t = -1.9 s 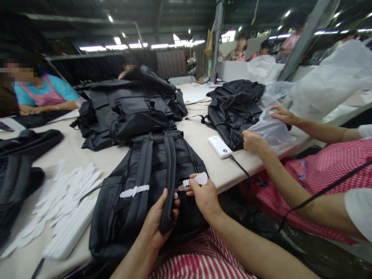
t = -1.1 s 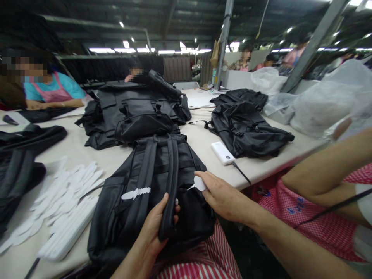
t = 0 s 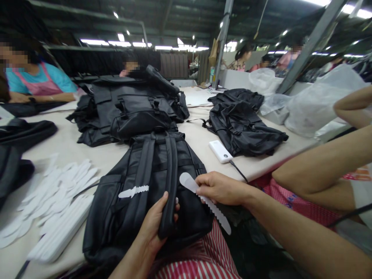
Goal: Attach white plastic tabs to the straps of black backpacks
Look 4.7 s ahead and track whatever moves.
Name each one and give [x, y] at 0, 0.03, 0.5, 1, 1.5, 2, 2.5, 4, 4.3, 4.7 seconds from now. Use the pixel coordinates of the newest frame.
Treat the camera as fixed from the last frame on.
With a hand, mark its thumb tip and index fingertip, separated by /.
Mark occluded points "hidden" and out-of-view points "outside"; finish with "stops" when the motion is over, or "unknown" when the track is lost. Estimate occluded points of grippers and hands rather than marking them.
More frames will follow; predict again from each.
white serrated plastic tab: [205, 199] [204, 200] [200, 206] [188, 208] [191, 201] [178, 192] [182, 186] [169, 191] stops
left hand: [170, 194]/[176, 200] [170, 194]/[175, 200] [167, 194]/[171, 198] [173, 192]/[169, 186] [171, 192]/[172, 196] [173, 193]/[175, 191] [174, 190]/[176, 190] [179, 195]/[178, 194] [170, 190]/[172, 194] [167, 191]/[168, 193]
right hand: [198, 193]/[199, 198] [197, 194]/[198, 199] [192, 199]/[191, 206] [171, 194]/[171, 199] [188, 196]/[190, 200] [185, 191]/[186, 195] [196, 193]/[186, 183] [175, 188]/[172, 189] stops

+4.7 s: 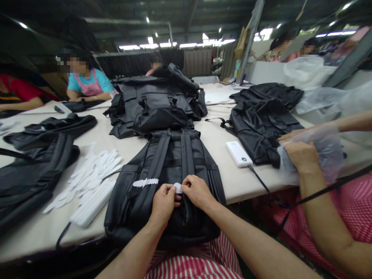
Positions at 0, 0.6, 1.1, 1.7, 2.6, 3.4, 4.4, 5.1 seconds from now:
white serrated plastic tab: [178, 188] [179, 188] [182, 187] [185, 186] [185, 187] [184, 186] [188, 185] [190, 186]
left hand: [177, 187]/[177, 188] [179, 187]/[180, 190] [181, 187]/[181, 189] [184, 186]/[181, 194] [178, 184]/[178, 191] [176, 182]/[176, 190] [176, 182]/[175, 188] [105, 190]/[104, 187]
right hand: [186, 186]/[184, 188] [184, 186]/[183, 189] [187, 185]/[181, 182] [186, 184]/[189, 191] [191, 186]/[191, 191] [193, 183]/[192, 182] [187, 183]/[193, 166] [218, 172]/[223, 166]

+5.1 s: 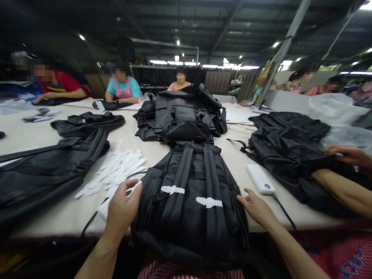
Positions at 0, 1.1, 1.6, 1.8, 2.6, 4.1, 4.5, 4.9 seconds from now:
black backpack: [192, 203] [195, 204] [199, 199] [197, 203] [193, 217] [196, 192] [189, 190] [198, 183]
white serrated plastic tab: [209, 202] [217, 198] [216, 195] [216, 199] [199, 228] hidden hidden [151, 202]
left hand: [142, 189]/[139, 186] [201, 274]/[207, 262] [205, 259]/[207, 252] [194, 273]/[200, 271] unknown
right hand: [241, 194]/[245, 189] [259, 248]/[258, 240] [251, 236]/[259, 217] [256, 193]/[261, 186] [245, 162]/[244, 159] [253, 197]/[250, 198] [208, 158]/[213, 159] [228, 155]/[229, 159]

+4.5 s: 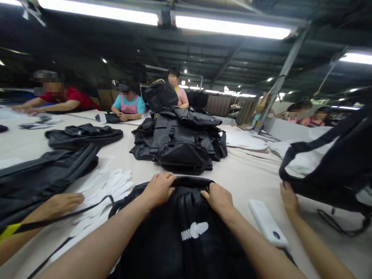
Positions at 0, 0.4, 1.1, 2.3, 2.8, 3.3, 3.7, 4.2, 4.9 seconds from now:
black backpack: [177, 232] [189, 227] [187, 244] [188, 271] [185, 275] [194, 275] [188, 274] outside outside
left hand: [173, 188]/[177, 179] [187, 199]/[194, 178] [192, 233]/[198, 233] outside/[146, 276] [160, 247]/[154, 259] outside [153, 265]/[156, 274] [163, 244]/[151, 263] [162, 267]/[167, 255]
right hand: [204, 189]/[210, 190] [228, 192]/[229, 197] [214, 231]/[215, 226] [242, 265]/[235, 264] [219, 242]/[226, 248] [191, 271]/[177, 274] [207, 223]/[209, 240] [204, 240]/[211, 241] [214, 269]/[218, 252]

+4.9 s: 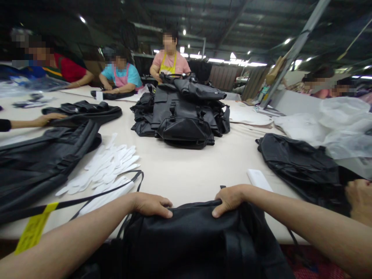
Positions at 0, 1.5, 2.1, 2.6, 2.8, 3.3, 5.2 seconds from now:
black backpack: [201, 242] [177, 217] [190, 207] [204, 204] [201, 202] [190, 206] [202, 200]
white serrated plastic tab: hidden hidden [160, 247] [187, 254] [190, 254] [188, 247] [182, 181]
left hand: [172, 217]/[175, 210] [143, 180]/[137, 187] [146, 182]/[142, 192] [147, 191]/[147, 200] [148, 193]/[147, 200] [149, 192]/[147, 196] [149, 190]/[148, 197]
right hand: [215, 218]/[218, 208] [272, 200]/[275, 209] [272, 206]/[274, 201] [147, 166]/[153, 161] [150, 166]/[155, 158] [147, 192]/[144, 178] [177, 181]/[186, 181]

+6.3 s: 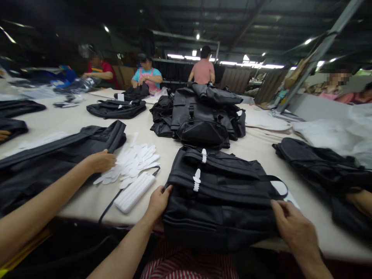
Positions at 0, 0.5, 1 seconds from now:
white serrated plastic tab: [197, 180] [201, 170] [211, 184]
left hand: [172, 186]/[171, 192] [169, 192]/[171, 199] [195, 226]/[191, 219]
right hand: [270, 203]/[272, 203] [231, 173]/[233, 176] [231, 174]/[232, 177]

